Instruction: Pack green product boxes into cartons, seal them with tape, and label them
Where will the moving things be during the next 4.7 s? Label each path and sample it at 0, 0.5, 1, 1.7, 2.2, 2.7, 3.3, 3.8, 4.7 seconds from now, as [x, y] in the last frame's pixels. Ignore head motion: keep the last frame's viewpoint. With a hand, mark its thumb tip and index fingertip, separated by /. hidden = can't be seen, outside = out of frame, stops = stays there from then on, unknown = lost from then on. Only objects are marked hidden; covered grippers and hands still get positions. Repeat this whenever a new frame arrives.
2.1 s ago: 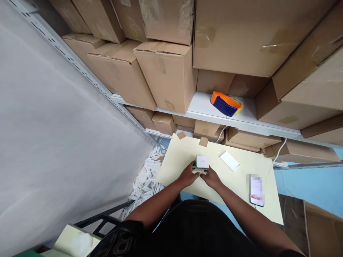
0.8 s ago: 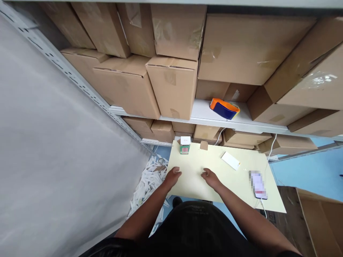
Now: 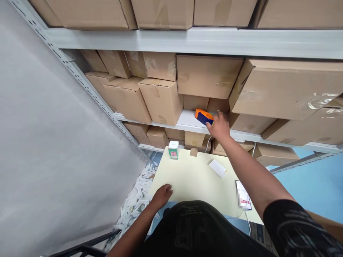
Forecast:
orange and blue tape dispenser: [205, 118] [206, 149] [214, 186] [218, 188] stops
left hand: [171, 191]/[172, 190] [163, 195]/[166, 192] [163, 200]/[165, 198] outside/[164, 249] outside outside unknown
right hand: [208, 125]/[212, 118] [208, 159]/[209, 155] [216, 195]/[215, 192] [195, 201]/[195, 195] outside outside unknown

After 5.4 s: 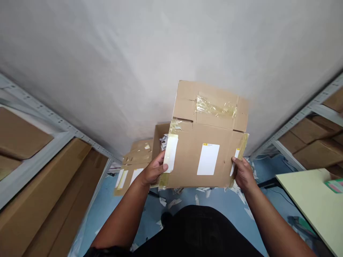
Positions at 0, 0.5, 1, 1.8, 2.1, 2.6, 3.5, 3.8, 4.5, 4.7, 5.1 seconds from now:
brown carton with white labels: [206, 139] [291, 168] outside outside outside outside outside outside outside outside outside
left hand: [168, 164]/[175, 151] [281, 156]/[275, 167] [332, 174]/[331, 174] outside outside [342, 160]/[342, 161] outside outside outside outside outside

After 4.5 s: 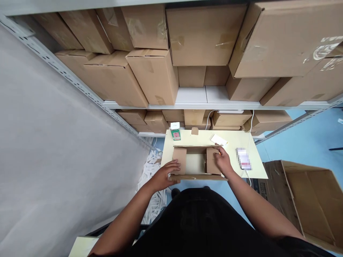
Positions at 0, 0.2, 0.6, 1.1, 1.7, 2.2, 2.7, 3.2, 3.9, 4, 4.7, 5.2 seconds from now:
orange and blue tape dispenser: [221, 157] [221, 157] [221, 157] [221, 157] [221, 157] [218, 156] [221, 147] [188, 149] [189, 147] [188, 147] [192, 146] [191, 146]
brown carton with white labels: [197, 163] [196, 161] [194, 161] [192, 163] [192, 158] [192, 154] [193, 153] [188, 155] stops
left hand: [180, 183]/[182, 171] [180, 164]/[176, 155] [179, 160]/[168, 145] [175, 159]/[174, 152] [177, 149]/[176, 141] [180, 146]/[181, 141] [182, 144]/[183, 146] [177, 143]/[181, 147] [174, 141]/[179, 147] [177, 142]/[180, 148] [172, 147]/[174, 151] [180, 153]/[178, 142]
right hand: [216, 153]/[213, 148] [213, 154]/[210, 148] [211, 161]/[216, 149] [205, 164]/[212, 151] [207, 154]/[209, 146] [214, 161]/[215, 159] [226, 145]/[228, 153] [188, 146]/[196, 151] [189, 144]/[198, 148] stops

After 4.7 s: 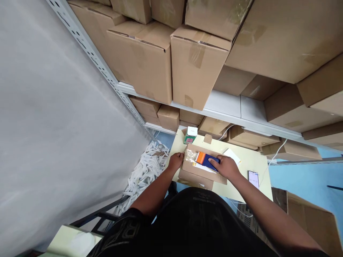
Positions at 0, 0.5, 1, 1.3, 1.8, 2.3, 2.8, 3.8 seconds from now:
orange and blue tape dispenser: [207, 161] [207, 160] [226, 170] [236, 175] [231, 171] [238, 176] stops
brown carton with white labels: [201, 168] [202, 167] [205, 165] [206, 165] [205, 165] [206, 171] [216, 190] [209, 180]
left hand: [182, 152]/[183, 157] [192, 164]/[192, 151] [191, 163]/[190, 150] [190, 163]/[190, 150] [189, 161]/[184, 147] [190, 163]/[189, 157] [189, 195]/[189, 175] unknown

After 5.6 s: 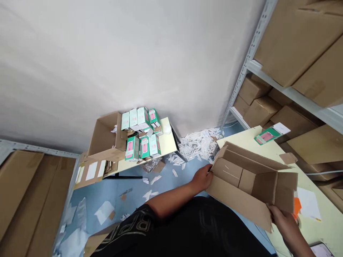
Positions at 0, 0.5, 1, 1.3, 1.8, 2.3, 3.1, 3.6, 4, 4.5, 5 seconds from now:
brown carton with white labels: [251, 183] [163, 171] [150, 159] [140, 159] [120, 169] [104, 168] [100, 169] [135, 176] [198, 189] [248, 175] [256, 165]
crumpled white paper piece: hidden hidden hidden hidden hidden hidden [100, 163] [144, 155] [193, 164] [236, 161] [238, 149]
left hand: [212, 171]/[215, 167] [137, 177]/[143, 170] [98, 184]/[111, 175] [86, 164]/[93, 161] [112, 139]/[114, 136] unknown
right hand: [265, 200]/[263, 204] [188, 174]/[190, 176] [162, 157]/[168, 166] [153, 153]/[159, 161] [132, 165]/[138, 171] [123, 168]/[126, 176] [121, 169]/[121, 175] [154, 194]/[153, 201] [219, 218]/[217, 218] [263, 203]/[260, 202] unknown

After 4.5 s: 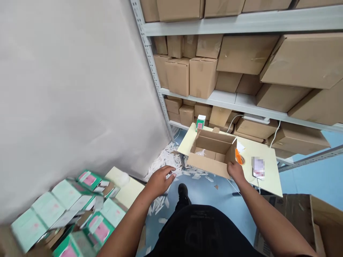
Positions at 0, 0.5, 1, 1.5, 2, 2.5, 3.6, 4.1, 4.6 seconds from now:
green product box: [200, 123] [200, 123] [200, 121] [201, 104] [210, 134] [208, 140] [208, 150] [209, 150] [195, 161]
brown carton with white labels: [212, 153] [210, 144] [209, 135] [209, 135] [209, 135] [208, 141] [212, 141] [210, 143] [198, 154]
crumpled white paper piece: [201, 153] [196, 144] [196, 144] [196, 144] hidden hidden [196, 145] [196, 148] [180, 159]
left hand: [174, 174]/[177, 171] [194, 118]/[193, 119] [204, 119]/[199, 115] [195, 99]/[190, 98] [198, 127]/[194, 127] [199, 135]/[198, 135] [195, 146]/[184, 139] [192, 148]/[176, 144] [178, 166]/[178, 165]

